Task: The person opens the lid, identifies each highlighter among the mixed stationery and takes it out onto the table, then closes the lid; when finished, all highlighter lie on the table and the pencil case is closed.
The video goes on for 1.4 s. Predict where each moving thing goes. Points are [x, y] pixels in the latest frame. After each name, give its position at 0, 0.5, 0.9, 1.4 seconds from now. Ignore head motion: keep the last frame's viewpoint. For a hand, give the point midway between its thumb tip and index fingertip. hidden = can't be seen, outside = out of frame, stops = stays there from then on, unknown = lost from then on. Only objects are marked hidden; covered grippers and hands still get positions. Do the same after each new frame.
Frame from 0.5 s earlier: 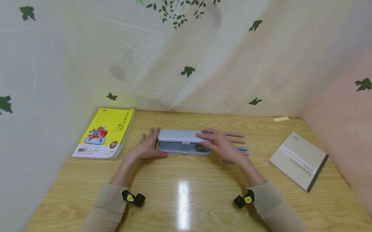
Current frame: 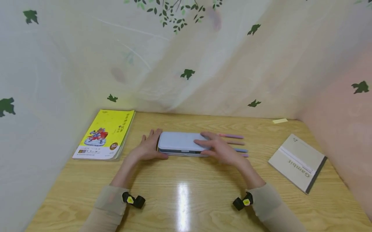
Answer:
left hand: [166, 142] [176, 146] [177, 145] unknown

